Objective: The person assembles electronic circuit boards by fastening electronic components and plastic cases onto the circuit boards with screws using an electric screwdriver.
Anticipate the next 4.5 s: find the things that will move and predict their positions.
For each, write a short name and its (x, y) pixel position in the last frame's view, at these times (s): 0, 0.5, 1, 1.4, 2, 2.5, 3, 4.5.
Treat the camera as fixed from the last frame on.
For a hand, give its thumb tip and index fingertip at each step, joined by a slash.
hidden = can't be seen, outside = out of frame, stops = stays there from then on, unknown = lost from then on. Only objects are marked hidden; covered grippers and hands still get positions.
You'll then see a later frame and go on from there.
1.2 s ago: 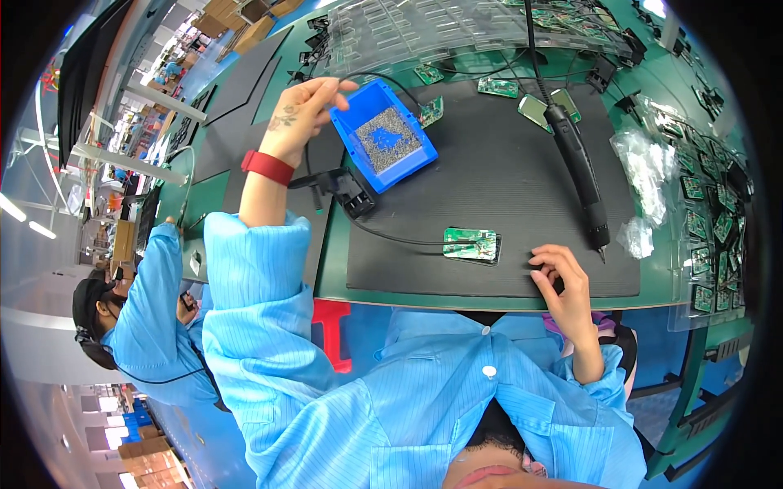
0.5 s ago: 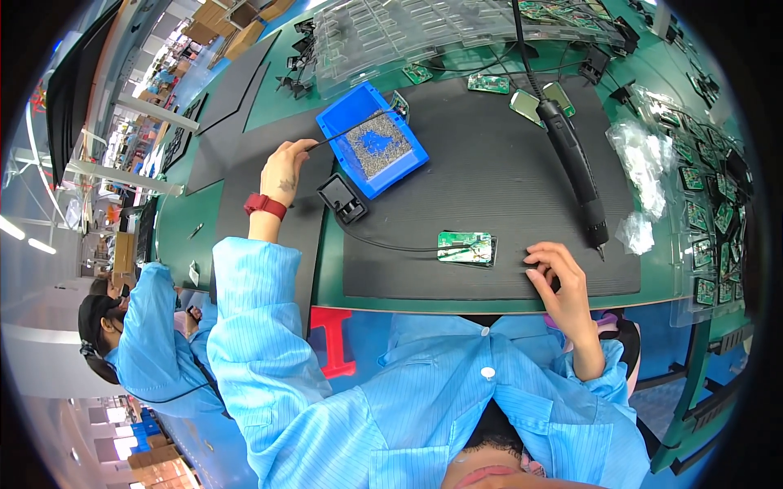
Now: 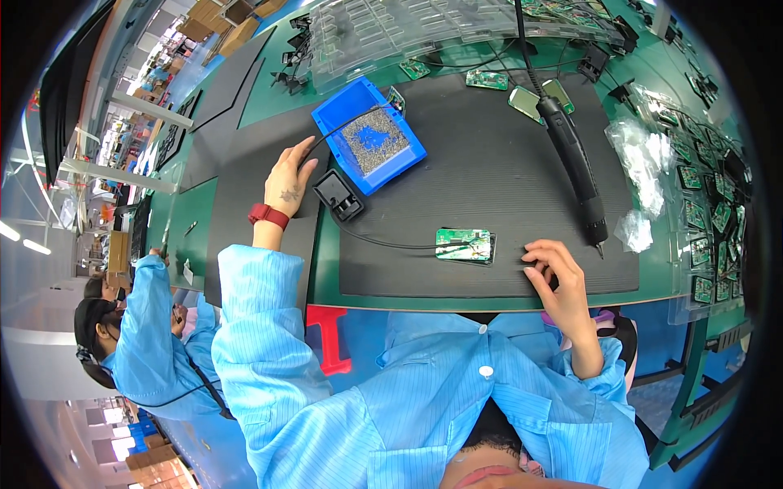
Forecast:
green circuit board with cable and black plastic case: (464, 244) (464, 244) (464, 248) (463, 260) stops
left hand: (309, 160)/(310, 143) (390, 288)/(380, 288) (442, 268)/(441, 234) (446, 285)/(443, 250) (447, 290)/(446, 257) (448, 288)/(447, 256) (451, 287)/(448, 254) (448, 293)/(439, 258)
right hand: (530, 272)/(527, 260) (513, 270)/(514, 244) (491, 276)/(494, 221) (493, 285)/(493, 229) (496, 286)/(494, 231) (496, 285)/(494, 231) (489, 286)/(483, 236) (482, 285)/(478, 239)

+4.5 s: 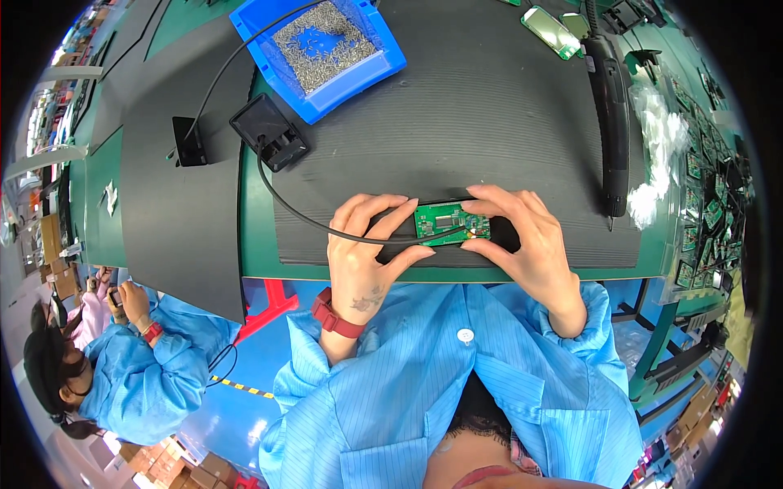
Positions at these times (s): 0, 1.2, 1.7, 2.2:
black electric screwdriver: (611, 125) (590, 105) (605, 139) (661, 210)
left hand: (425, 251)/(416, 207) (325, 71)/(328, 62) (326, 74)/(332, 62) (313, 66)/(325, 51)
right hand: (472, 246)/(475, 190) (598, 147)/(610, 119) (602, 175)/(596, 144) (647, 259)/(637, 197)

